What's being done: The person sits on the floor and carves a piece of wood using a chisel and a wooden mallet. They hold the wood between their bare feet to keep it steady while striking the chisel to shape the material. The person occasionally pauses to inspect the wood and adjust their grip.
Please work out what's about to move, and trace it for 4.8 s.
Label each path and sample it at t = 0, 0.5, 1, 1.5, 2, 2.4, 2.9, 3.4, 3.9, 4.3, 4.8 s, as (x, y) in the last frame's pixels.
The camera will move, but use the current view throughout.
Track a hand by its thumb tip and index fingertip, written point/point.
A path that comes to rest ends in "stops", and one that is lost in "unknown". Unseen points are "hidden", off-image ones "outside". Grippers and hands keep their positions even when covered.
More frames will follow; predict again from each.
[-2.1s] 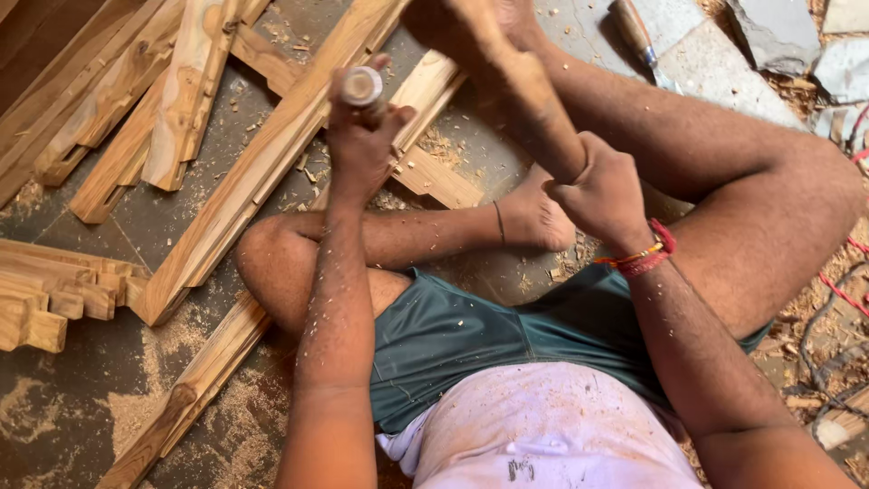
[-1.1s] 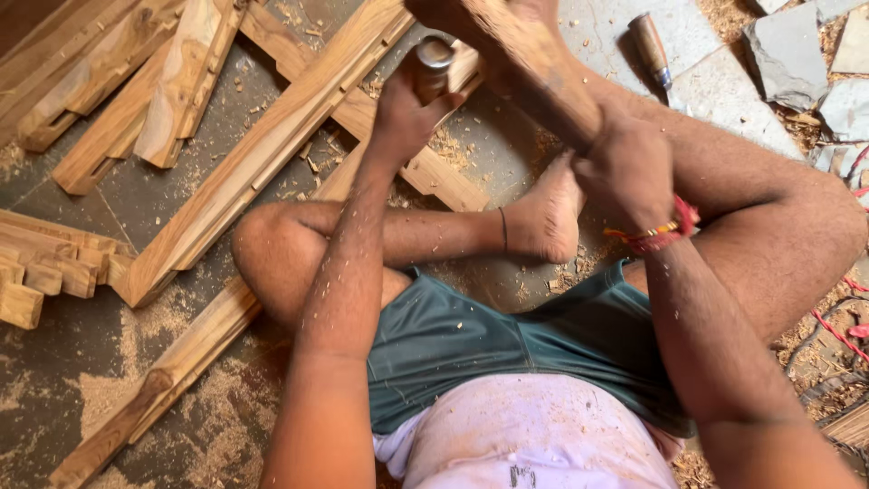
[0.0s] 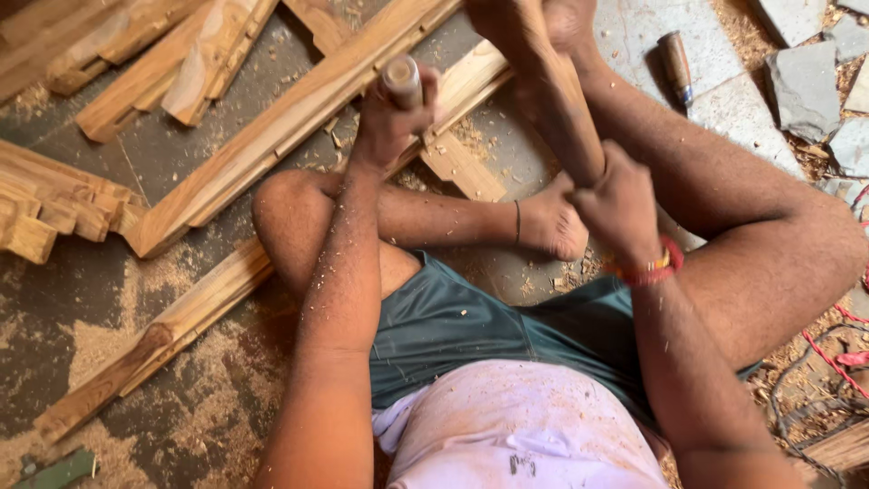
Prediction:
chisel with thick metal-ringed wooden handle: (405, 90) (356, 104) (439, 139) (518, 108) (514, 107) (514, 100) (516, 108) (338, 55) (354, 52) (347, 43) (348, 42)
wooden mallet: (546, 82) (548, 178) (634, 233) (634, 233) (634, 233) (634, 233) (634, 233) (634, 233) (517, 157) (523, 153) (639, 61)
long wooden rail with mortise slot: (251, 265) (251, 265) (251, 265) (246, 247) (272, 203) (292, 222) (315, 221) (258, 257) stops
left hand: (442, 116)/(434, 84) (367, 95)/(327, 48) (429, 128)/(421, 74) (376, 164)/(377, 108) (376, 146)/(383, 93) (383, 147)/(376, 116) (422, 141)/(400, 126) (311, 16)/outside (381, 37)/(370, 28) (375, 29)/(360, 23) (381, 31)/(367, 27)
right hand: (568, 188)/(590, 162) (572, 238)/(597, 214) (497, 193)/(501, 151) (544, 164)/(539, 157) (544, 166)/(540, 156) (553, 165)/(543, 152) (542, 146)/(524, 169) (425, 104)/(429, 114) (514, 197)/(507, 128) (523, 185)/(529, 128) (569, 109)/(579, 41)

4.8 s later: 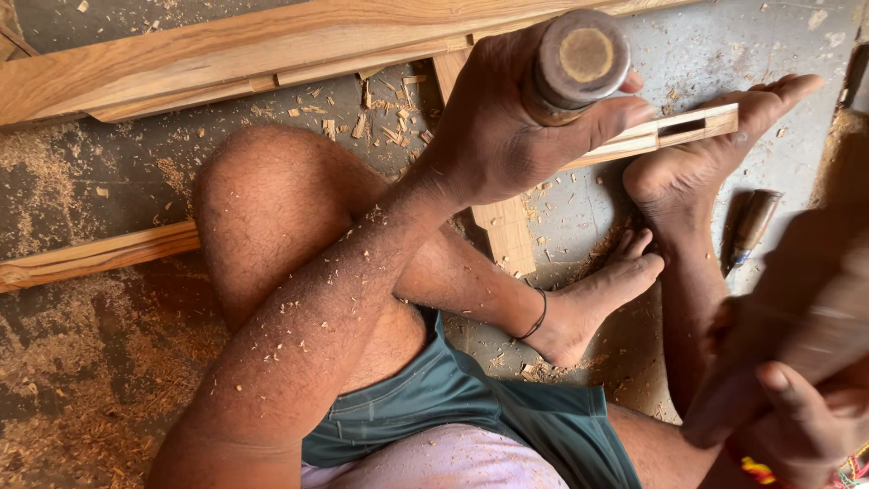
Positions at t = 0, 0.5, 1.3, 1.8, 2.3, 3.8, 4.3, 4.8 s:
chisel with thick metal-ringed wooden handle: (570, 75) (581, 76) (564, 87) (559, 120) (565, 138) (497, 113) (544, 159) (545, 136)
wooden mallet: (794, 319) (806, 294) outside outside outside outside outside outside
left hand: (642, 119)/(620, 83) (646, 127)/(624, 80) (634, 145)/(618, 88) (621, 167)/(606, 132) (622, 176)/(615, 144) (591, 152)/(569, 136) (634, 203)/(618, 160) (613, 188)/(611, 119)
right hand: (739, 364)/(791, 283) (743, 203)/(784, 169) (673, 120)/(750, 75) (668, 128)/(800, 86) (655, 134)/(651, 126) (801, 203)/outside (808, 192)/outside (829, 190)/outside

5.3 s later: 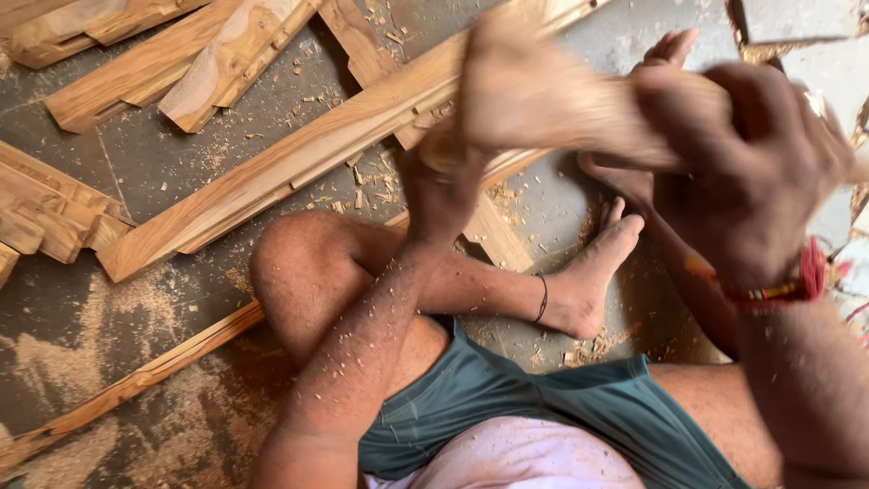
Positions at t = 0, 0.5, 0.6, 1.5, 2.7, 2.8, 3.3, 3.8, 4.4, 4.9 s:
chisel with thick metal-ringed wooden handle: (443, 152) (431, 146) (424, 144) (456, 164) (359, 109) (358, 105) (396, 113) (450, 115) (527, 82) (529, 81)
wooden mallet: (597, 111) (651, 130) (688, 110) (631, 93) (571, 233) stops
long wooden rail with mortise slot: (251, 315) (251, 315) (251, 315) (251, 315) (251, 315) (251, 315) (251, 315) (251, 315) (220, 259) (211, 260)
left hand: (493, 133)/(481, 118) (494, 146)/(486, 127) (489, 145)/(481, 130) (510, 170)/(506, 161) (370, 75)/(349, 46) (363, 73)/(342, 40) (433, 98)/(421, 62) (454, 162)/(451, 63) (414, 167)/(385, 106) (402, 162)/(387, 110)
right hand: (637, 119)/(643, 85) (656, 208)/(722, 141) (658, 193)/(746, 138) (650, 138)/(684, 60) (567, 164)/(668, 55) (564, 166)/(666, 58) (529, 153)/(576, 97) (480, 188)/(481, 195) (530, 145)/(517, 170) (528, 149)/(516, 172)

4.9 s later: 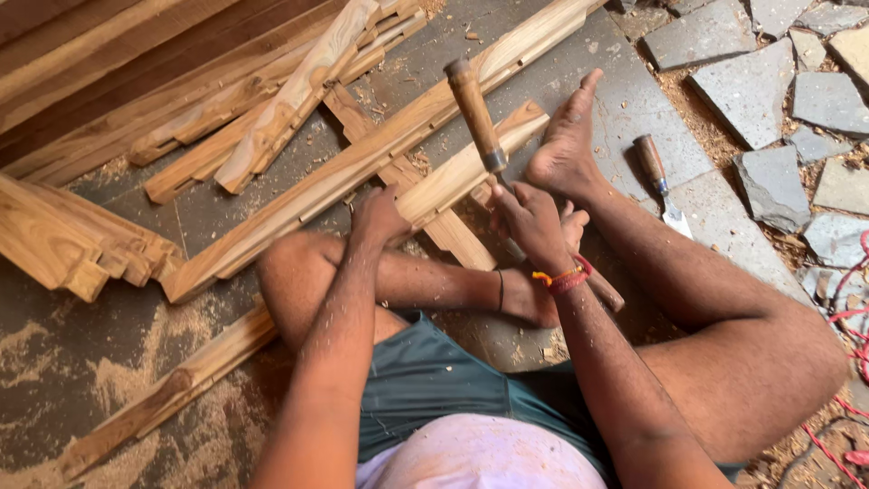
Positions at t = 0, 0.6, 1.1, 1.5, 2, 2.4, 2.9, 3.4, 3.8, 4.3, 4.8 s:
chisel with thick metal-ringed wooden handle: (485, 136) (389, 172) (420, 179) (406, 175) (389, 170) (375, 167) (421, 185) (426, 175) (430, 166) (434, 155) (406, 157)
long wooden rail with mortise slot: (265, 322) (247, 314) stops
left hand: (413, 222)/(396, 184) (399, 182)/(406, 133) (459, 197)/(451, 184) (433, 209)/(430, 186) (428, 184)/(409, 153) (420, 172)/(414, 154) (415, 176)/(423, 153) (401, 178)/(423, 161) (411, 141)/(419, 138) (459, 162)/(456, 170) (448, 159)/(443, 166)
right hand: (496, 188)/(494, 209) (459, 242)/(463, 202) (443, 177)/(448, 139) (351, 215)/(328, 166) (336, 187)/(340, 145) (383, 146)/(387, 115) (378, 181)/(368, 138) (359, 191)/(356, 133) (420, 161)/(418, 137) (410, 163)/(415, 144) (440, 166)/(444, 160)

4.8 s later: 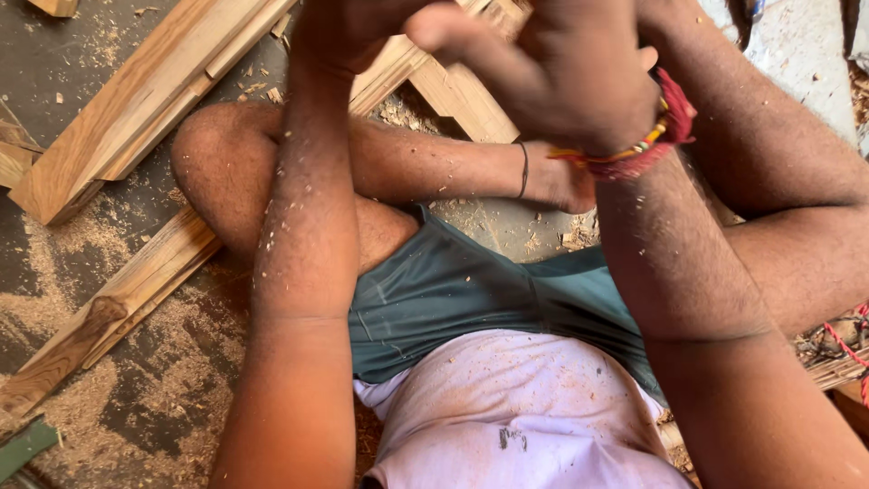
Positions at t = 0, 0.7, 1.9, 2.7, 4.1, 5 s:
chisel with thick metal-ringed wooden handle: outside (297, 11) (693, 10) outside outside outside
wooden mallet: (560, 118) (560, 118) (560, 118) (560, 118) outside (765, 164)
long wooden rail with mortise slot: (201, 234) (201, 234) (201, 234) (224, 201) (164, 209) (213, 200)
short flat notched wooden plank: (441, 79) (441, 79) (441, 79) (441, 79) (441, 79) (334, 22)
left hand: outside/(424, 8) outside (212, 107)/(195, 76) (215, 205)/(209, 189) (171, 188)/(165, 132) (357, 60)/(346, 38)
right hand: (440, 30)/(443, 14) (435, 146)/(457, 138) (713, 66)/(738, 46) outside (655, 1)/outside (428, 112)/(450, 54)

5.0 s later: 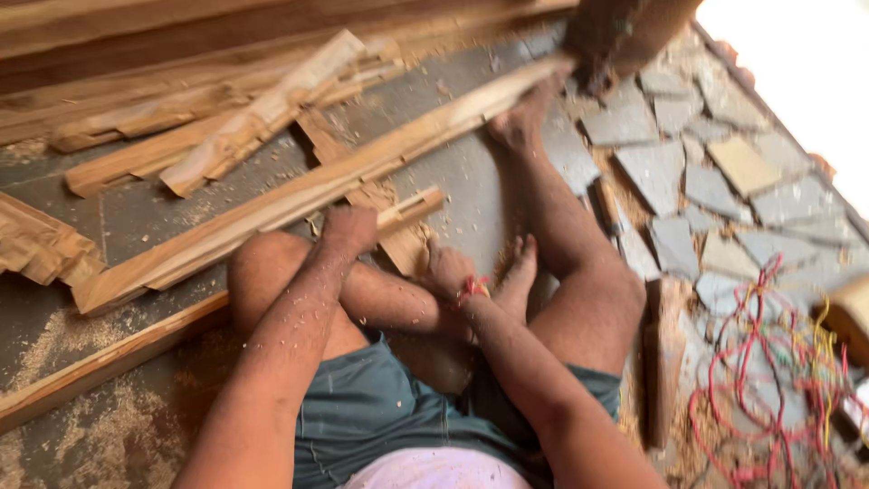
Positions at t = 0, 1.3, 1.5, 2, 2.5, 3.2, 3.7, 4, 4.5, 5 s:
long wooden rail with mortise slot: (224, 302) (398, 275) (392, 272) (379, 278) (401, 261) (425, 248) (418, 256) (472, 250) (257, 325) (253, 289)
short flat notched wooden plank: (373, 197) (423, 203) stops
white rectangular panel: hidden outside outside outside outside outside outside outside (554, 281) (421, 259)
left hand: (370, 236)/(366, 224) (377, 298)/(377, 259) (372, 294)/(374, 255) (382, 301)/(374, 267) (419, 319)/(416, 286) (477, 308)/(476, 283) (492, 303)/(492, 284) (474, 287)/(472, 272) (415, 259)/(414, 259) (367, 212)/(370, 209)
right hand: (412, 279)/(435, 246) (486, 218)/(495, 197) (648, 234)/(657, 210) outside outside outside outside outside (621, 302)/(614, 278) (482, 284)/(465, 267)

